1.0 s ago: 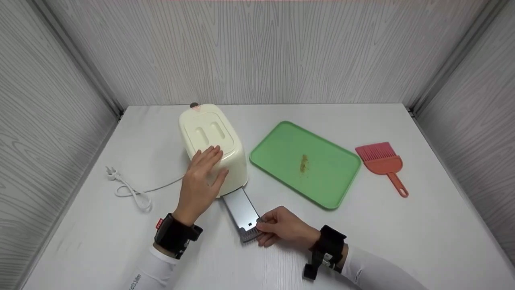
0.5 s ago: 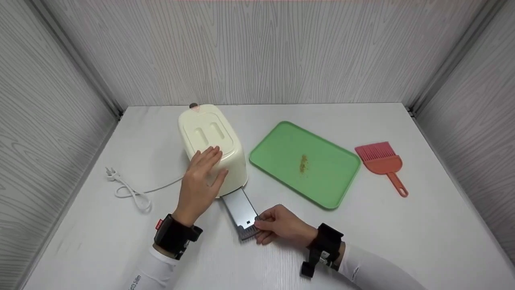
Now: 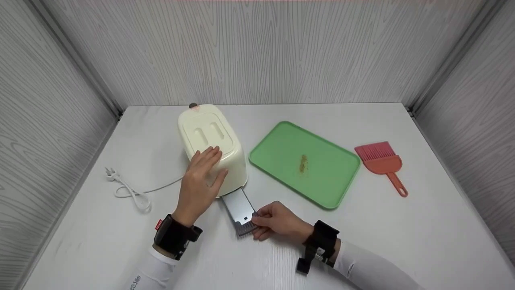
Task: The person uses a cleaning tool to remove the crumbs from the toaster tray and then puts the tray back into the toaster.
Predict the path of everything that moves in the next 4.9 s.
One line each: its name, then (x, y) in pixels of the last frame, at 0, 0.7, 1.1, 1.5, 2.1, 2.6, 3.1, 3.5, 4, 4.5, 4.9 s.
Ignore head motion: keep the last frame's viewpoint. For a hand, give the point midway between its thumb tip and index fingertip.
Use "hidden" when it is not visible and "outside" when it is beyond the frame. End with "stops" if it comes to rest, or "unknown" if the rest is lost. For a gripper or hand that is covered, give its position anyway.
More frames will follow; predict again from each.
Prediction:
metal toaster crumb tray with gray handle: (240, 210) (238, 207) (236, 205) (235, 203) (234, 202) (232, 200) (231, 200) stops
right hand: (248, 220) (244, 212) (242, 208) (240, 205) (237, 200) (235, 197) (234, 194) (232, 192) stops

